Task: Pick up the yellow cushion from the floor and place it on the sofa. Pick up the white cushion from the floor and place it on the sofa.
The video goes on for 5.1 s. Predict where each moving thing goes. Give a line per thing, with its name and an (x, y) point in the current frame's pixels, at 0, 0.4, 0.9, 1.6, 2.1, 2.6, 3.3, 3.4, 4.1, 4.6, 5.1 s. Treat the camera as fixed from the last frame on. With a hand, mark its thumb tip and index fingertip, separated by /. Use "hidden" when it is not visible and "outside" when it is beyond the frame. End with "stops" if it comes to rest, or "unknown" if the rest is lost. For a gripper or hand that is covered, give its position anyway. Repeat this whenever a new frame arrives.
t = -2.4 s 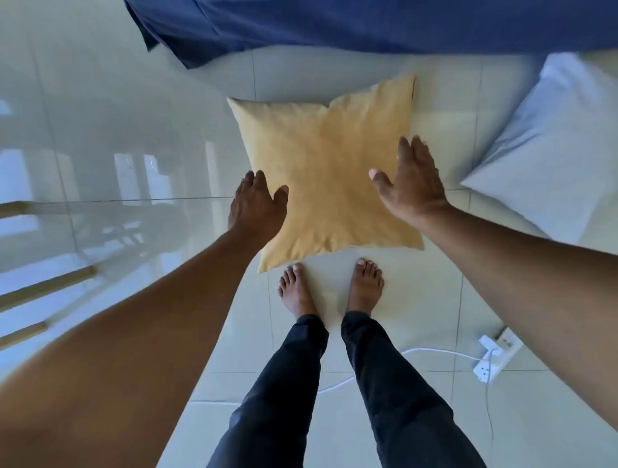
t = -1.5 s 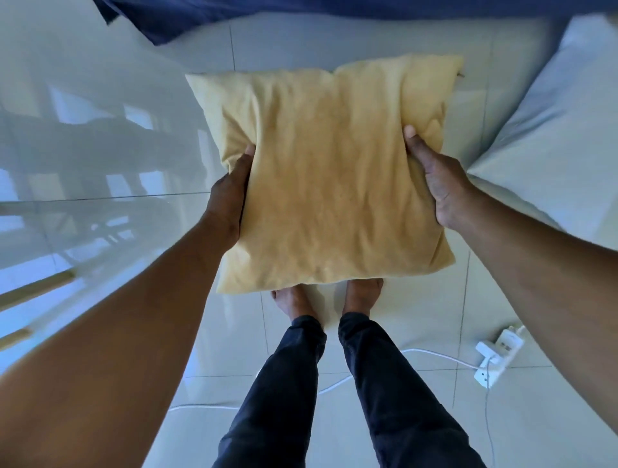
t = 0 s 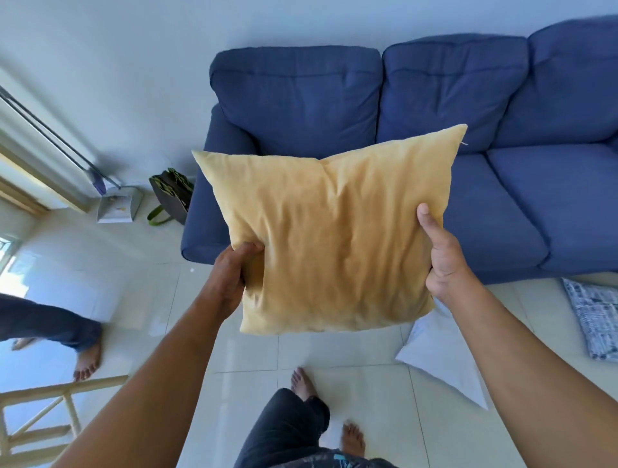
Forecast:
yellow cushion: (336, 236) (329, 202) (324, 176) (324, 166) (322, 167) (323, 173) (320, 172) (321, 178) (313, 167) stops
left hand: (262, 252)/(267, 241) (261, 199)/(264, 192) (265, 145)/(268, 141) (280, 136)/(280, 130) (283, 135)/(280, 136) (278, 96)/(275, 105) (263, 97)/(265, 96) (265, 103)/(265, 101) (278, 115)/(281, 121) (361, 125)/(357, 124) (464, 206)/(458, 191)
right hand: (417, 203)/(403, 206) (385, 144)/(381, 158) (359, 102)/(365, 119) (343, 108)/(350, 113) (343, 123)/(349, 127) (344, 91)/(358, 103) (356, 94)/(360, 96) (355, 101)/(361, 104) (364, 94)/(371, 107) (414, 142)/(435, 149) (495, 236)/(524, 246)

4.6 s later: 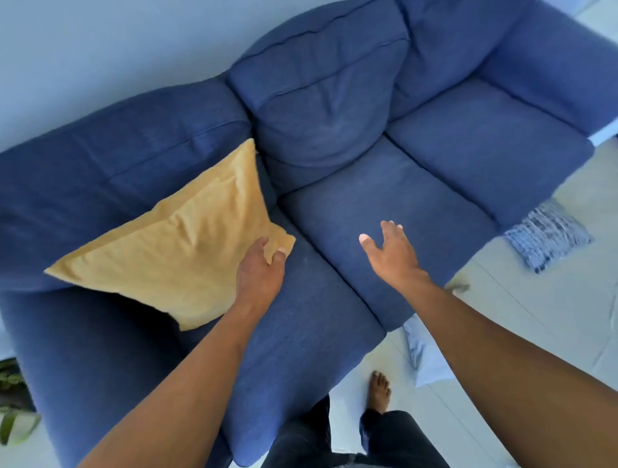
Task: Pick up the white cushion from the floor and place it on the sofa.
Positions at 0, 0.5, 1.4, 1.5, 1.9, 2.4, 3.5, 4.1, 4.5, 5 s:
white cushion: (430, 352) (430, 352) (430, 352) (430, 352) (438, 330) (466, 336) (557, 270) (461, 194) (405, 179) (359, 162)
left hand: (278, 248)/(263, 236) (475, 302)/(446, 270) (495, 314)/(483, 295) (482, 312)/(470, 297) (456, 307)/(439, 297) (485, 306)/(467, 303) (593, 240)/(574, 236) (461, 156)/(449, 159) (400, 148)/(385, 156) (367, 145)/(352, 143)
right hand: (364, 235)/(386, 222) (529, 327)/(550, 311) (523, 346)/(536, 351) (506, 345)/(518, 352) (471, 348)/(472, 366) (522, 343)/(513, 353) outside (557, 144)/(543, 153) (476, 112)/(466, 124) (421, 109)/(418, 106)

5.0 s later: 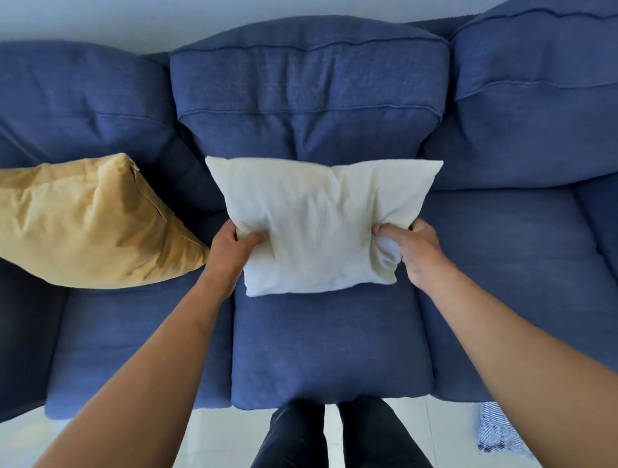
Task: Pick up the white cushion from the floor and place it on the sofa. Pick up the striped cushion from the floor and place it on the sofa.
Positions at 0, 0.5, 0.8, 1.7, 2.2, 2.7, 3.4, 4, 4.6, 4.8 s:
white cushion: (322, 225) (318, 203) (317, 205) (310, 197) stops
striped cushion: (502, 429) (502, 429) (502, 429) (502, 429) (502, 429) (502, 429) (502, 429) (502, 429) (540, 414) (535, 413)
left hand: (267, 235)/(260, 219) (266, 208)/(260, 199) (248, 168)/(249, 174) (285, 235)/(280, 230) (381, 319)/(367, 276) outside/(566, 434) outside outside (544, 388)/(531, 368) (540, 385)/(524, 375)
right hand: (372, 228)/(383, 219) (362, 189)/(375, 182) (376, 159)/(379, 159) (393, 211)/(404, 201) (452, 328)/(486, 301) outside outside outside (547, 442)/(545, 454) (546, 441)/(539, 447)

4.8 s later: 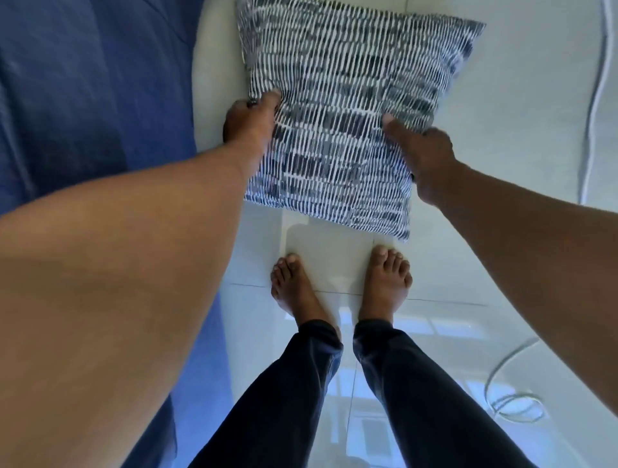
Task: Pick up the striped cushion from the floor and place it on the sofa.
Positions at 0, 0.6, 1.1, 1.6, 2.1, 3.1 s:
left hand: (275, 93)/(266, 113) (185, 57)/(137, 57) unknown

